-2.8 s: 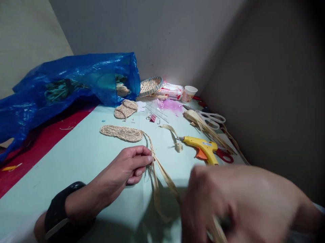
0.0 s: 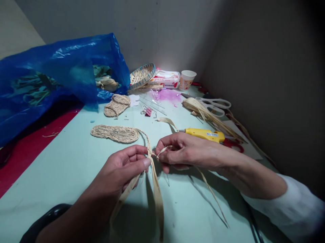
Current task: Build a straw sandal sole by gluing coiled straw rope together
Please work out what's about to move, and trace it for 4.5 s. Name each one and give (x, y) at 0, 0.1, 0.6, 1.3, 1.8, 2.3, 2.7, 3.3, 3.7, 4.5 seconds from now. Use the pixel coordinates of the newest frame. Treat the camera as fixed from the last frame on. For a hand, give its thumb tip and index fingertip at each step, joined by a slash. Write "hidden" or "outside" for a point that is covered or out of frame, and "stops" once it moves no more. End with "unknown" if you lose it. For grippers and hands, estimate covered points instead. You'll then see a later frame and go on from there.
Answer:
coiled straw sole with braided tail: (119, 134) (119, 134) (116, 134) (117, 133) (117, 134) (117, 133) (115, 135) (109, 133) (108, 133) (115, 136)
long thin straw strip: (200, 173) (199, 173) (206, 182) (216, 194) (224, 190) (185, 191) (183, 197) (152, 196) (150, 192) (161, 206)
left hand: (157, 156)/(150, 155) (155, 152)/(150, 157) (156, 153)/(149, 160) (157, 156)/(154, 154) (158, 157)/(151, 160) (155, 155)/(151, 160) (152, 153)/(148, 161) (154, 152)/(146, 158) (154, 151)/(145, 156) (156, 162)/(151, 162)
right hand: (158, 163)/(161, 165) (158, 165)/(158, 166) (159, 148)/(169, 163) (159, 174)/(169, 192) (155, 163)/(161, 177) (154, 160)/(161, 167) (154, 164)/(160, 168) (149, 162)/(157, 172) (142, 166)/(156, 165) (162, 167)/(162, 168)

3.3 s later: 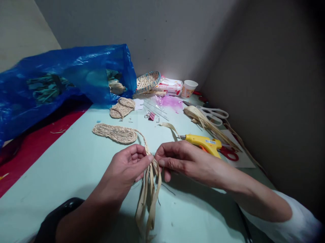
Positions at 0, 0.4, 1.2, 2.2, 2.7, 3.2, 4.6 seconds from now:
coiled straw sole with braided tail: (119, 134) (118, 134) (123, 137) (126, 138) (125, 137) (125, 138) (129, 139)
long thin straw strip: (156, 194) (153, 191) (163, 204) (173, 204) hidden hidden hidden
left hand: (158, 154)/(150, 159) (158, 153)/(149, 158) (160, 163)/(154, 163) (164, 169)/(156, 172) (158, 172)/(154, 176) (160, 173)/(156, 177) (163, 170)/(157, 178)
right hand: (154, 163)/(161, 173) (148, 166)/(160, 166) (165, 169)/(165, 170) (169, 168)/(168, 170) (161, 177)/(160, 181) (164, 177)/(160, 180) (153, 172)/(154, 175)

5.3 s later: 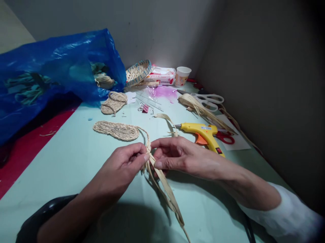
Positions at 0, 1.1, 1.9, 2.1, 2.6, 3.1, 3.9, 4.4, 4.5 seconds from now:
left hand: (152, 154)/(147, 165) (154, 156)/(149, 169) (157, 159)/(151, 165) (157, 156)/(153, 154) (156, 163)/(146, 169) (157, 159)/(153, 174) (159, 156)/(148, 166) (159, 154)/(151, 162) (159, 155)/(150, 161)
right hand: (150, 165)/(145, 158) (150, 159)/(151, 169) (151, 159)/(157, 161) (150, 160)/(156, 160) (145, 165)/(147, 163) (150, 160)/(153, 163) (154, 169)/(154, 161) (156, 162)/(154, 153) (154, 161)/(156, 158)

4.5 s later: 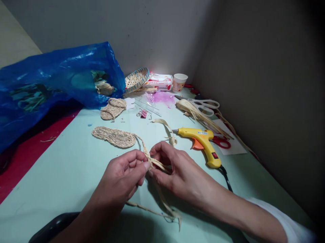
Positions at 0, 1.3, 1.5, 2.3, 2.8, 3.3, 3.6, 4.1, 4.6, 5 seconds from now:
coiled straw sole with braided tail: (117, 138) (111, 135) (110, 136) (124, 126) (127, 130) stops
left hand: (156, 160)/(148, 167) (147, 155)/(140, 164) (148, 159)/(142, 169) (148, 162)/(143, 174) (153, 167)/(145, 175) (149, 166)/(146, 173) (145, 164)/(146, 174) (143, 164)/(143, 164) (139, 165)/(142, 177) (144, 183)/(150, 192)
right hand: (151, 167)/(153, 163) (131, 205)/(133, 189) (138, 184)/(138, 182) (128, 135)/(139, 124) (138, 189)/(143, 175) (140, 171)/(151, 183) (141, 165)/(148, 185) (138, 168)/(146, 174) (144, 163)/(151, 173) (145, 165)/(149, 175)

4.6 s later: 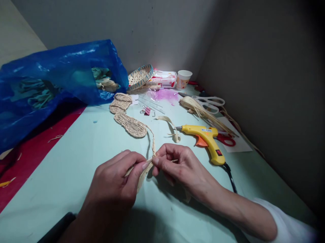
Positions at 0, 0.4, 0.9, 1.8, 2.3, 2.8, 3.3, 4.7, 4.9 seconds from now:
coiled straw sole with braided tail: (132, 126) (132, 127) (131, 126) (132, 125) (133, 126) (136, 132) (141, 119) (150, 121) (151, 120)
left hand: (143, 161)/(146, 171) (148, 177)/(154, 186) (143, 157)/(145, 167) (156, 153)/(154, 156) (157, 154)/(156, 163) (163, 171)/(159, 182) (160, 169)/(159, 176) (152, 155)/(151, 165) (150, 157)/(151, 165)
right hand: (149, 158)/(155, 168) (150, 160)/(153, 170) (153, 157)/(157, 161) (161, 159)/(159, 151) (142, 195)/(132, 188) (163, 131)/(165, 131) (141, 129)/(144, 118) (156, 155)/(155, 166) (158, 155)/(155, 165)

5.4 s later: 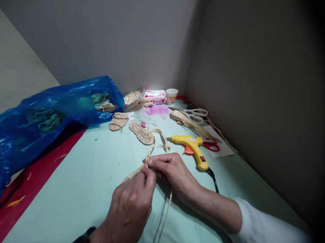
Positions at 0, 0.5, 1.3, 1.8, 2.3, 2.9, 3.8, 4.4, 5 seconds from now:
left hand: (143, 180)/(151, 170) (150, 185)/(158, 178) (152, 160)/(151, 161) (146, 157)/(144, 168) (148, 159)/(147, 161) (152, 163)/(150, 171) (149, 167)/(145, 165) (149, 166)/(146, 167) (146, 168)/(149, 171)
right hand: (147, 162)/(154, 175) (146, 160)/(150, 171) (150, 163)/(138, 171) (155, 160)/(152, 166) (149, 164)/(147, 173) (150, 186)/(149, 197) (141, 158)/(152, 171) (142, 171)/(152, 182) (145, 170)/(150, 184)

